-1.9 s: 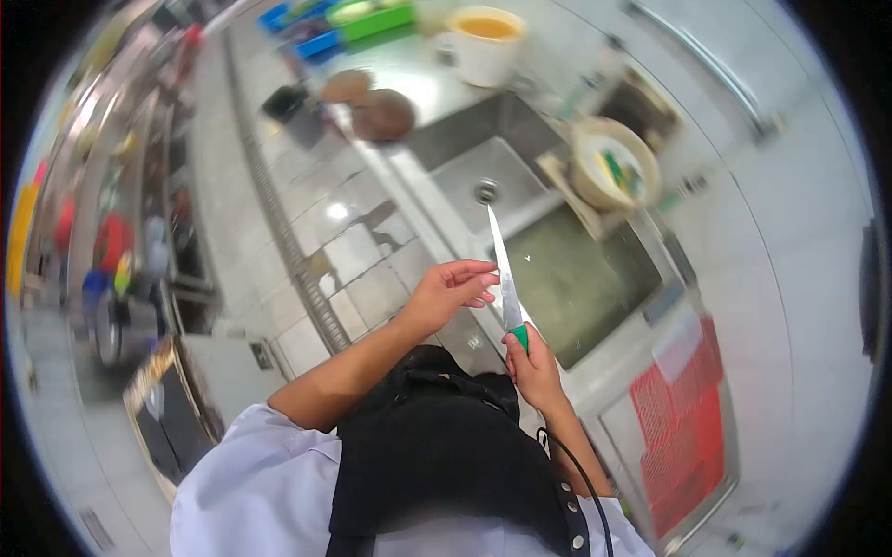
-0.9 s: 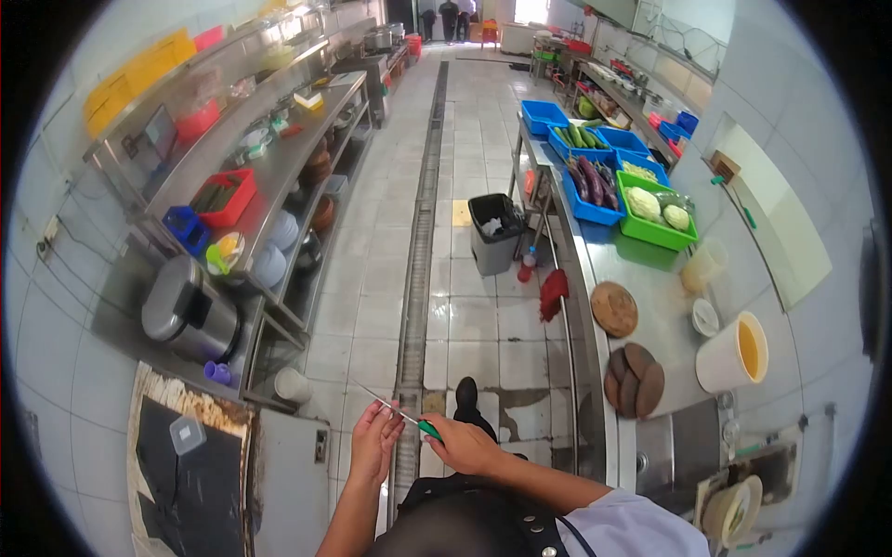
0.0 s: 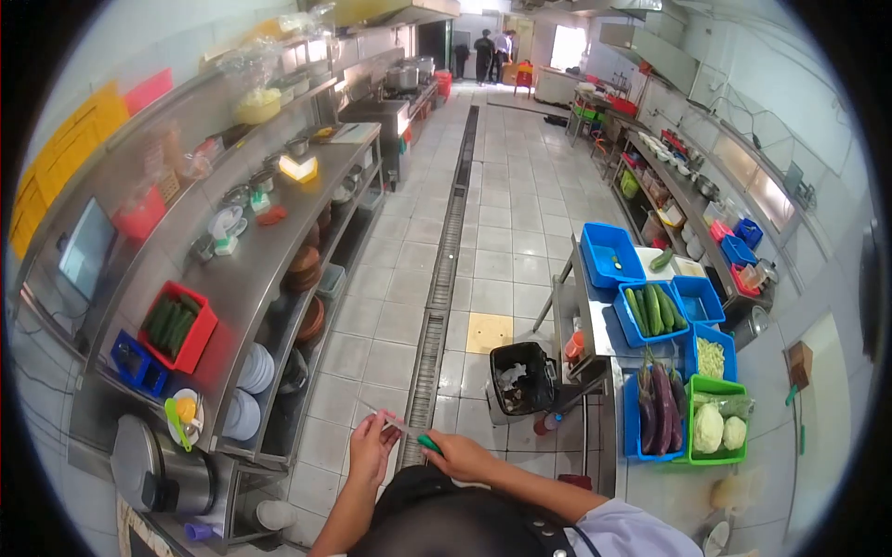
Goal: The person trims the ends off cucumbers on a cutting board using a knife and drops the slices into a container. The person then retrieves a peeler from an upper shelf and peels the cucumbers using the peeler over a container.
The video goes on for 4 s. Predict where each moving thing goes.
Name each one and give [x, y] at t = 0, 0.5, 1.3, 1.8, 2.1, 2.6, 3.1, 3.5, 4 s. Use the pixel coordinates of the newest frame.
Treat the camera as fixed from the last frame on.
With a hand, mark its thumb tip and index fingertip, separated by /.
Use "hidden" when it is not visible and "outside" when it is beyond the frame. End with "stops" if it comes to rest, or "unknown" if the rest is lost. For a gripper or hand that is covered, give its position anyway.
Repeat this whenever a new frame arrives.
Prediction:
green-handled knife: [406, 429] [524, 285] [562, 205] [613, 222] [629, 236] [652, 257] [633, 232] [594, 224] [574, 236]
large green cucumber: [662, 259] [662, 259] [662, 259] [662, 259] [662, 259] [662, 259] [662, 259] [662, 259] [693, 288]
left hand: [378, 414]/[386, 412] [410, 229]/[414, 243] [487, 191]/[480, 197] [591, 100]/[594, 101] [643, 87]/[659, 83] [689, 112]/[702, 111] [715, 131]/[725, 131] [678, 245]/[687, 255] [690, 279]/[702, 284]
right hand: [425, 454]/[427, 445] [519, 308]/[520, 310] [550, 211]/[546, 215] [596, 218]/[592, 222] [617, 229]/[612, 232] [640, 243]/[637, 245] [634, 225]/[631, 228] [602, 224]/[600, 229] [583, 232]/[582, 235]

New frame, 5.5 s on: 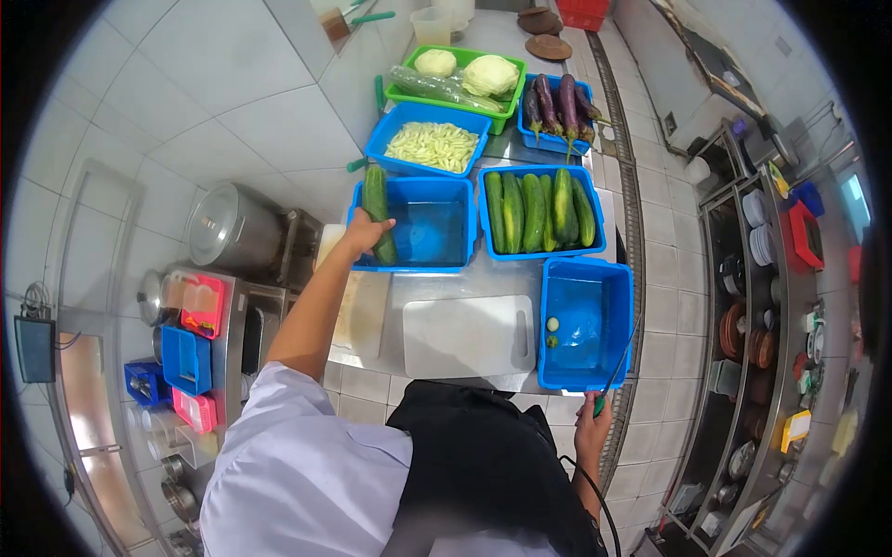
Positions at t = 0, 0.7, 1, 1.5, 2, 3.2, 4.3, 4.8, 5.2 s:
green-handled knife: [617, 366] [617, 373] [621, 378] [616, 373] [618, 375] [615, 374] [484, 373] [479, 368] [505, 369]
large green cucumber: [376, 213] [400, 226] [376, 219] [352, 224] [401, 243] [456, 290] stops
yellow-streaked green cucumber: [563, 205] [563, 205] [563, 205] [563, 205] [563, 205] [521, 271] [446, 340] [445, 340] [440, 333]
left hand: [393, 219]/[370, 212] [399, 245]/[390, 215] [385, 226]/[359, 211] [367, 221]/[340, 221] [396, 256]/[402, 224] [513, 290]/[513, 268] [465, 345]/[479, 334] [466, 345]/[478, 335] [433, 309]/[426, 295]
right hand: [591, 393]/[585, 396] [590, 398]/[583, 401] [592, 405]/[585, 406] [590, 397]/[584, 401] [593, 396]/[587, 400] [600, 412]/[588, 417] [487, 403]/[479, 411] [480, 390]/[478, 399] [505, 397]/[497, 405]

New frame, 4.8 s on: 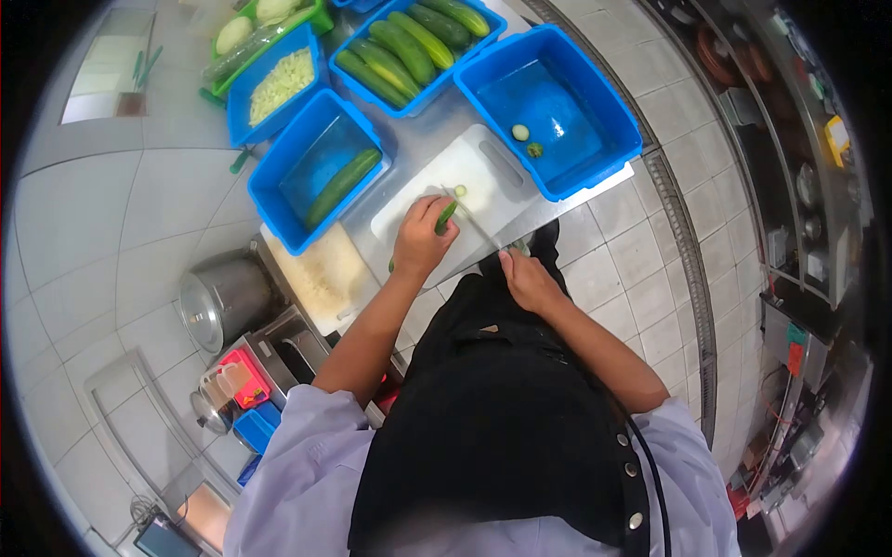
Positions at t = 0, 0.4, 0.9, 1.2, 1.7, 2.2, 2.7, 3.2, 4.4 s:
green-handled knife: [482, 233] [509, 215] [491, 234] [493, 237] [485, 231] [479, 218] [507, 234] [521, 211] [487, 243]
yellow-streaked green cucumber: [424, 233] [420, 229] [416, 228] [420, 224] [420, 225] [320, 193] [296, 169] stops
short green cucumber: [403, 52] [403, 52] [403, 52] [403, 52] [403, 52] [403, 52] [403, 52] [385, 49] [417, 232]
left hand: [448, 220]/[449, 202] [392, 213]/[378, 207] [450, 231]/[447, 205] [449, 223]/[451, 198] [448, 223]/[453, 199] [347, 181]/[328, 150] [393, 52]/[370, 61] [387, 59]/[379, 61] [439, 238]/[447, 210]
right hand: [500, 254]/[508, 264] [529, 243]/[530, 256] [517, 266]/[521, 276] [519, 270]/[526, 281] [505, 253]/[513, 265] [505, 243]/[511, 251] [530, 256]/[532, 270] [547, 248]/[544, 266] [514, 265]/[521, 273]

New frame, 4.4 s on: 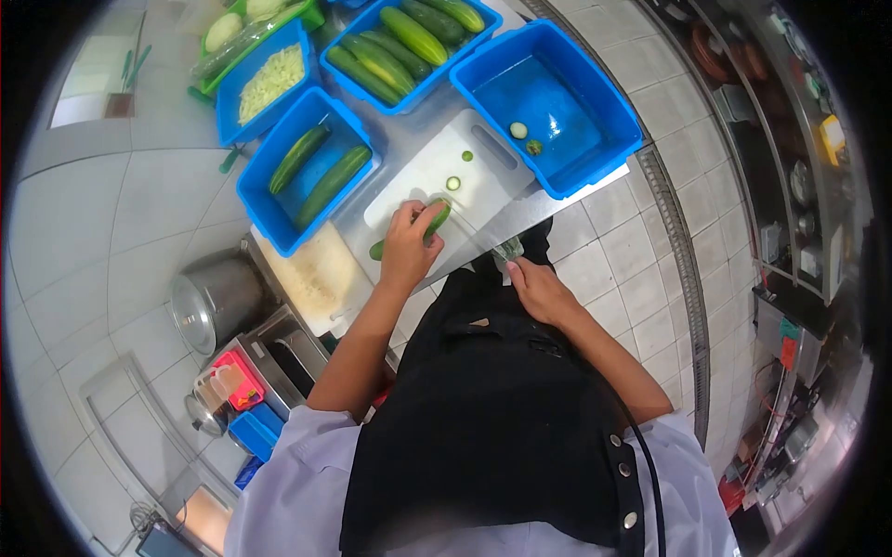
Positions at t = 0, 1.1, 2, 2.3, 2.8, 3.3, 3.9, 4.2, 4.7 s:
green-handled knife: [482, 241] [469, 206] [484, 223] [470, 236] [475, 236] [473, 236] [455, 223] [451, 217] [473, 209]
short green cucumber: [411, 231] [383, 218] [376, 242] [389, 240] [395, 231] [393, 226] [386, 228] [390, 249] [317, 289]
left hand: [434, 237]/[442, 208] [419, 212]/[399, 182] [433, 231]/[413, 207] [434, 226]/[426, 204] [429, 224]/[432, 205] [430, 224]/[433, 205] [416, 218]/[415, 197] [417, 218]/[417, 198] [394, 214]/[372, 188]
right hand: [510, 263]/[516, 272] [488, 238]/[493, 252] [512, 256]/[505, 278] [496, 266]/[498, 277] [502, 268]/[506, 274] [502, 264]/[506, 268] [477, 244]/[487, 255] [470, 236]/[483, 249] [496, 238]/[504, 260]

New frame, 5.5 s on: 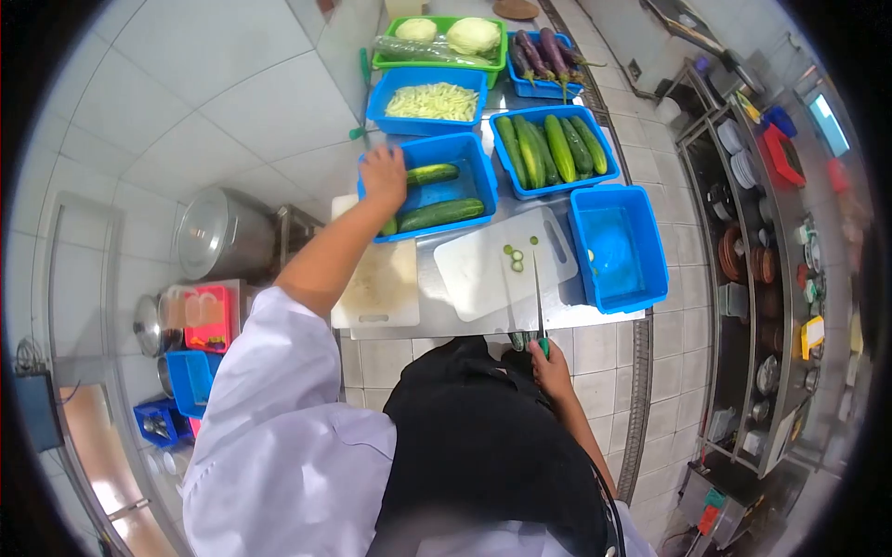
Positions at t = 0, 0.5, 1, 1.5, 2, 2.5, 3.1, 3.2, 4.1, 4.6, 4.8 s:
green-handled knife: [539, 306] [554, 307] [553, 300] [545, 297] [536, 301] [541, 305] [552, 298] [552, 292] [568, 292] [554, 297] [541, 298]
large green cucumber: [439, 213] [443, 193] [452, 183] [452, 183] [452, 183] [453, 182] [463, 164] stops
yellow-streaked green cucumber: [425, 174] [425, 174] [428, 169] [418, 194] [412, 212] [408, 197] stops
slender green cucumber: [530, 150] [530, 150] [530, 150] [530, 150] [530, 150] [530, 150] [530, 150] [530, 150] [521, 139] [459, 280] [458, 281]
left hand: [403, 185]/[398, 151] [457, 207]/[442, 186] [457, 199]/[430, 183] [430, 185]/[418, 165] [412, 199]/[404, 178] [460, 187]/[432, 180] [472, 162]/[440, 164] [469, 166]/[440, 164] [535, 147]/[511, 142] [464, 295]/[462, 265] [461, 293]/[465, 263]
right hand: [531, 342]/[533, 354] [545, 341]/[543, 353] [545, 334]/[543, 344] [539, 331]/[538, 342] [534, 334]/[536, 344] [542, 338]/[544, 342] [556, 329]/[561, 333] [556, 326]/[562, 331] [577, 323]/[578, 326] [574, 329]/[565, 341] [560, 321]/[550, 332]

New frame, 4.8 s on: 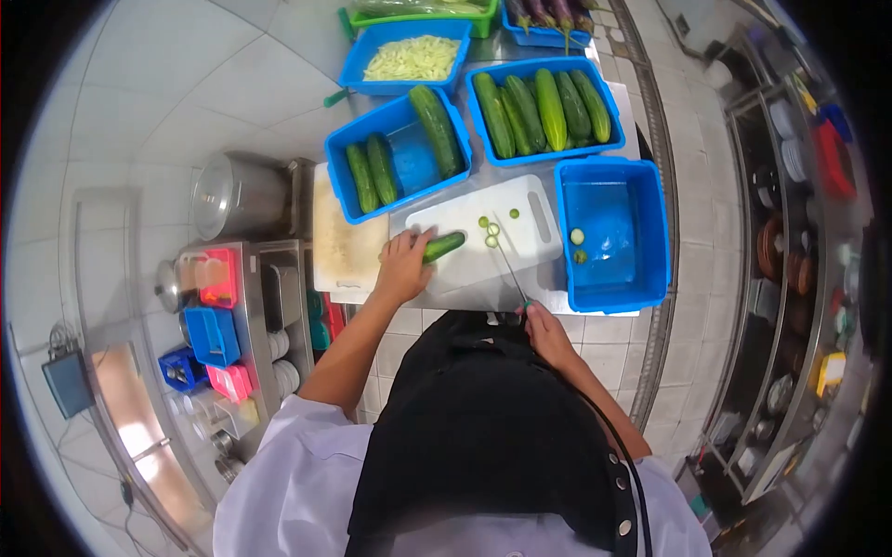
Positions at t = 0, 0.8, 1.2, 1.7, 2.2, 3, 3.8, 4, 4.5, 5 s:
green-handled knife: [514, 278] [482, 278] [479, 273] [503, 275] [500, 282] [481, 272] [510, 263] [513, 271] [517, 278] [513, 297]
slender green cucumber: [425, 253] [426, 248] [425, 250] [445, 245] [455, 238] [439, 240] [435, 239] [399, 205] [407, 156] [422, 158]
left hand: [429, 265]/[433, 235] [446, 259]/[464, 238] [444, 259]/[460, 237] [429, 232]/[409, 230] [456, 252]/[459, 211] [444, 253]/[467, 237] [441, 243]/[444, 209] [411, 196]/[389, 160] [410, 161]/[386, 137] [489, 116]/[507, 115]
right hand: [529, 307]/[520, 316] [495, 308]/[495, 318] [490, 306]/[494, 312] [508, 300]/[504, 311] [504, 320]/[502, 330] [489, 306]/[491, 314] [514, 292]/[511, 301] [520, 306]/[513, 321] [522, 313]/[515, 327] [527, 328]/[523, 337]

